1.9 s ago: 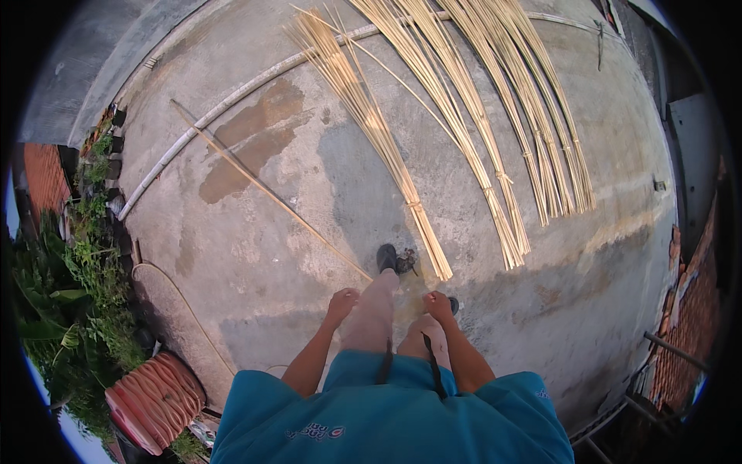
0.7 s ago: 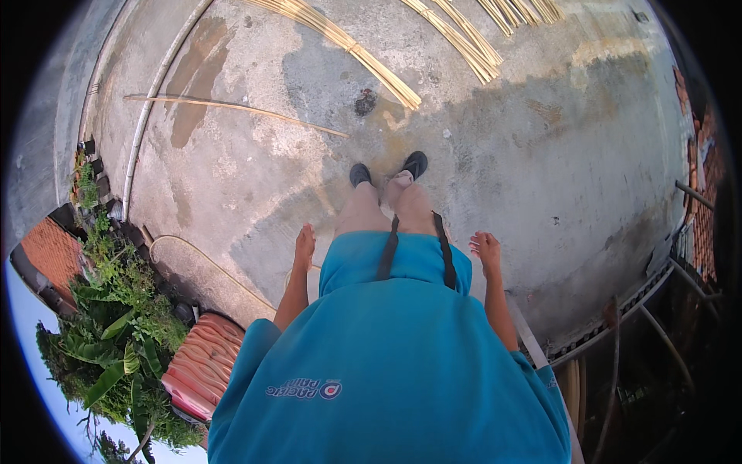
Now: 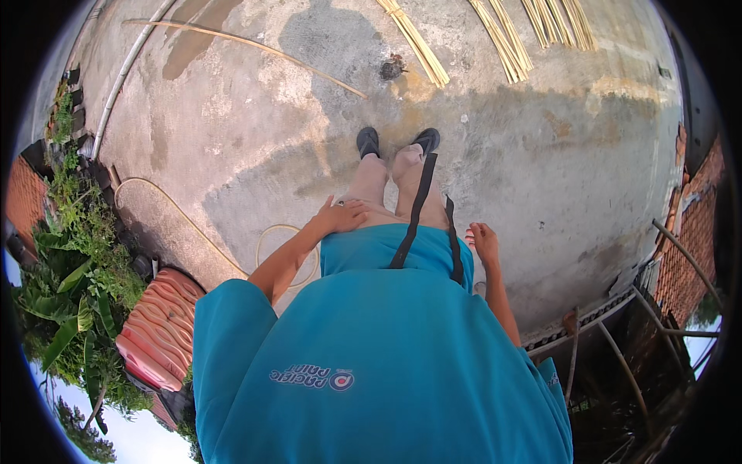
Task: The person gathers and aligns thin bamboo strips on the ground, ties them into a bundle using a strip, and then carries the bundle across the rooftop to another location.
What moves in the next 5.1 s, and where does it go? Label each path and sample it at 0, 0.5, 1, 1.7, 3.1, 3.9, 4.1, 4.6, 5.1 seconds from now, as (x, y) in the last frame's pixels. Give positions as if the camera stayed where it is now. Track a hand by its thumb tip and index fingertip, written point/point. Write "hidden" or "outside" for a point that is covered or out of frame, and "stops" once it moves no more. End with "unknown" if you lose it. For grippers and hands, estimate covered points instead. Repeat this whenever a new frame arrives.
cigarette: hidden (395, 235) hidden hidden hidden hidden hidden hidden (677, 323)
left hand: (374, 217)/(372, 212) (306, 176)/(310, 176) (312, 211)/(316, 213) (298, 183)/(305, 185) (376, 236)/(375, 225) (511, 181)/(501, 179) (532, 176)/(523, 172) (610, 184)/(605, 183) (609, 186)/(603, 185)
right hand: (475, 222)/(472, 224) (416, 217)/(403, 214) (372, 167)/(373, 174) (476, 232)/(466, 233) (473, 261)/(468, 259) (507, 259)/(503, 257) (509, 271)/(499, 270) (543, 267)/(534, 262) (670, 336)/(673, 325)

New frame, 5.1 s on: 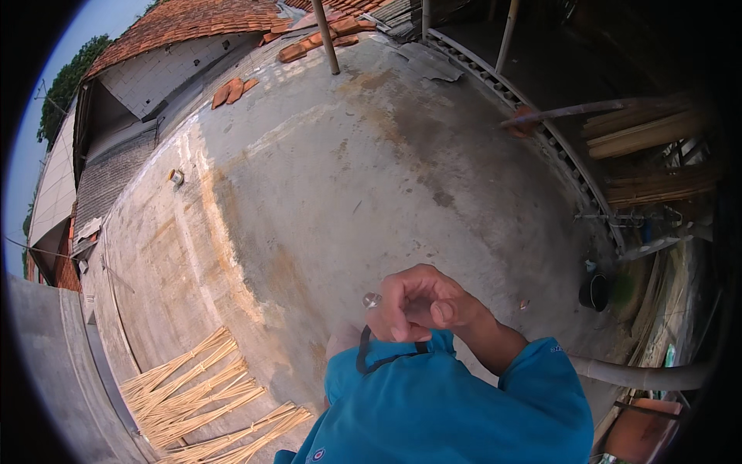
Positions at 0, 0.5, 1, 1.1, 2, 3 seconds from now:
cigarette: (373, 300) (259, 174) (232, 140) (209, 151) (101, 225) (111, 245)
left hand: (331, 370)/(336, 373) (322, 331)/(327, 336) (255, 246)/(264, 249) (231, 247)/(246, 247) (157, 223)/(159, 225) (100, 266)/(103, 267)
right hand: (450, 307)/(397, 334) (267, 72)/(141, 76) (231, 132)/(234, 140) (314, 171)/(318, 173) (105, 206)/(106, 225) (110, 250)/(113, 249)

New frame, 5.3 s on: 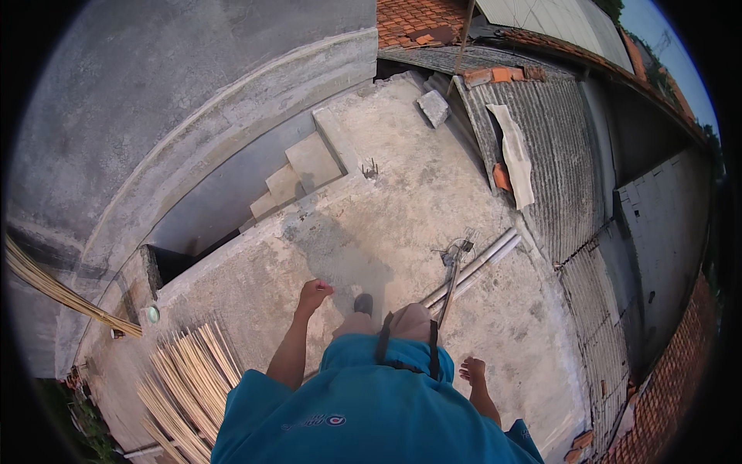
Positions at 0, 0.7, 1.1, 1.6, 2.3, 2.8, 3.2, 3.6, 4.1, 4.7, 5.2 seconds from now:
cigarette: hidden hidden hidden hidden hidden hidden (286, 40) (286, 79) (288, 113) hidden hidden
left hand: (332, 291)/(327, 292) (374, 234)/(372, 240) (385, 165)/(382, 172) (400, 79)/(402, 88) (398, 103)/(400, 109) (387, 147)/(388, 153) (309, 111)/(313, 115) (383, 167)/(385, 169) (298, 158)/(302, 161) (247, 144)/(250, 146) (232, 180)/(230, 188)
right hand: (465, 359)/(462, 363) (484, 146)/(480, 152) (476, 106)/(473, 113) (486, 184)/(488, 189) (445, 85)/(448, 91) (410, 70)/(413, 76) (285, 37)/(286, 43) (321, 90)/(327, 92) (281, 113)/(285, 115) (255, 146)/(259, 149) (229, 179)/(232, 182)

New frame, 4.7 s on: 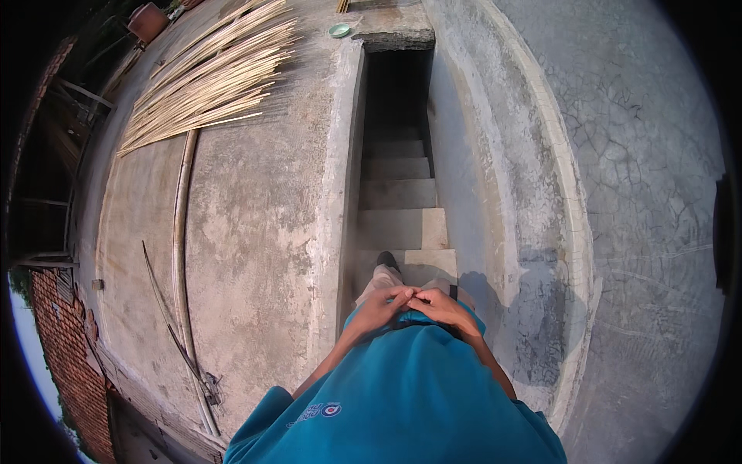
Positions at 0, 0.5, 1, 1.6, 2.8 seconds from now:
left hand: (409, 291)/(414, 291) (346, 224)/(349, 210) (381, 155)/(394, 166) (403, 120)/(411, 137) (381, 100)/(386, 104)
right hand: (407, 301)/(405, 302) (343, 221)/(346, 222) (385, 178)/(392, 188) (407, 129)/(415, 136) (390, 95)/(393, 98)

